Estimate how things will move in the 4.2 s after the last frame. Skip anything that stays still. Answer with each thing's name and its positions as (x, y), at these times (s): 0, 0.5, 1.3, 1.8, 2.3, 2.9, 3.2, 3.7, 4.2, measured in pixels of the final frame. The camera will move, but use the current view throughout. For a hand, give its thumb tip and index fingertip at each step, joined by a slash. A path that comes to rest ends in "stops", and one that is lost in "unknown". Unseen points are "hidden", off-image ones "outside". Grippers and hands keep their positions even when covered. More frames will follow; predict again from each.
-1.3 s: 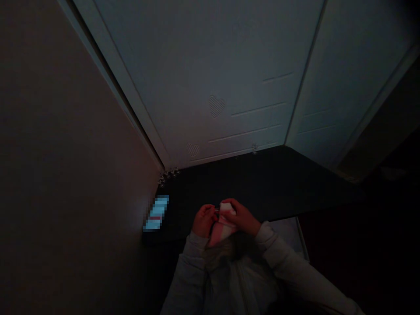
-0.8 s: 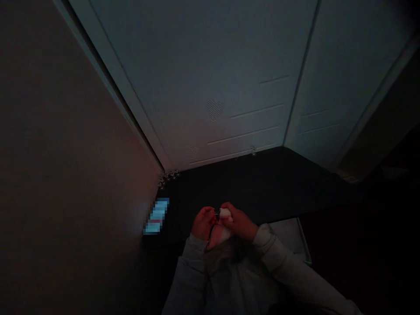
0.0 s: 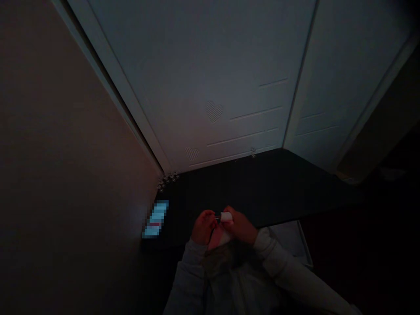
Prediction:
right hand: (225, 223)/(224, 218) (222, 222)/(219, 211) (222, 222)/(220, 213) (224, 215)/(227, 216) (225, 213)/(226, 217) (226, 212)/(224, 211) (227, 212)/(224, 210) (228, 210)/(226, 213) (228, 210)/(228, 215)

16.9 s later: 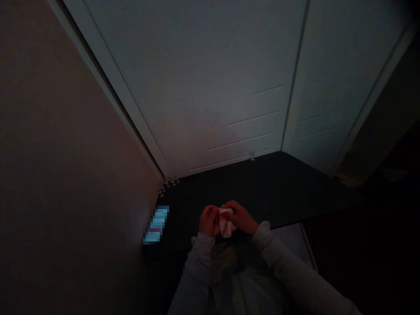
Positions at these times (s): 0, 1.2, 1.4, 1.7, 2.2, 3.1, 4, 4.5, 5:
left hand: (217, 208)/(216, 210) (223, 217)/(222, 216) (224, 221)/(224, 219) (222, 218)/(220, 219) (219, 216)/(218, 213) (216, 211)/(215, 211) (214, 210)/(217, 210) stops
right hand: (225, 214)/(224, 210) (228, 207)/(226, 205) (228, 208)/(228, 210) (225, 215)/(224, 213) (230, 206)/(228, 211) (228, 215)/(227, 218) (229, 217)/(227, 219) (228, 219)/(225, 217) (228, 216)/(230, 220)

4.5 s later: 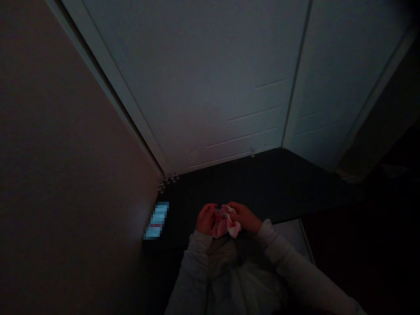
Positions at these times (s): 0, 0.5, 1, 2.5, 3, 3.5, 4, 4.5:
pink and white striped cloth: (227, 222) (227, 221) (227, 220) (230, 214) (229, 216) stops
right hand: (228, 214)/(224, 213) (227, 212)/(230, 215) (228, 212)/(228, 213) (233, 200)/(228, 203) (228, 206)/(224, 206) (227, 210)/(227, 212) (227, 212)/(228, 216) (227, 210)/(231, 213)

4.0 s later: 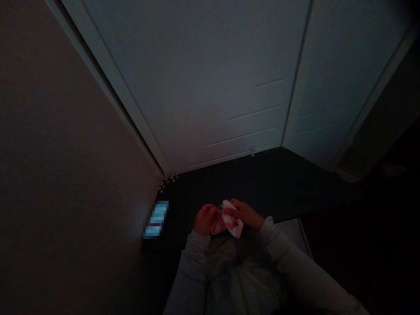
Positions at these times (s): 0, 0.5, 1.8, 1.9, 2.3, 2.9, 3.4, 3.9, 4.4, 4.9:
pink and white striped cloth: (230, 219) (231, 218) (232, 215) (232, 215) (230, 217) (230, 215) (231, 215) (231, 214) (230, 216) (233, 211)
left hand: (214, 208)/(214, 208) (218, 211)/(217, 209) (221, 213)/(218, 207) (221, 213)/(217, 206) (219, 211)/(218, 208) (217, 209)/(218, 210) (219, 209)/(219, 208) (218, 211)/(216, 206) (218, 210)/(216, 205) (213, 206)/(213, 204)
right hand: (227, 210)/(227, 215) (227, 208)/(231, 212) (230, 203)/(231, 209) (230, 203)/(231, 208) (228, 208)/(232, 210) (229, 206)/(230, 210) (230, 204)/(230, 209) (230, 205)/(231, 208) (229, 206)/(230, 208) (233, 200)/(231, 201)

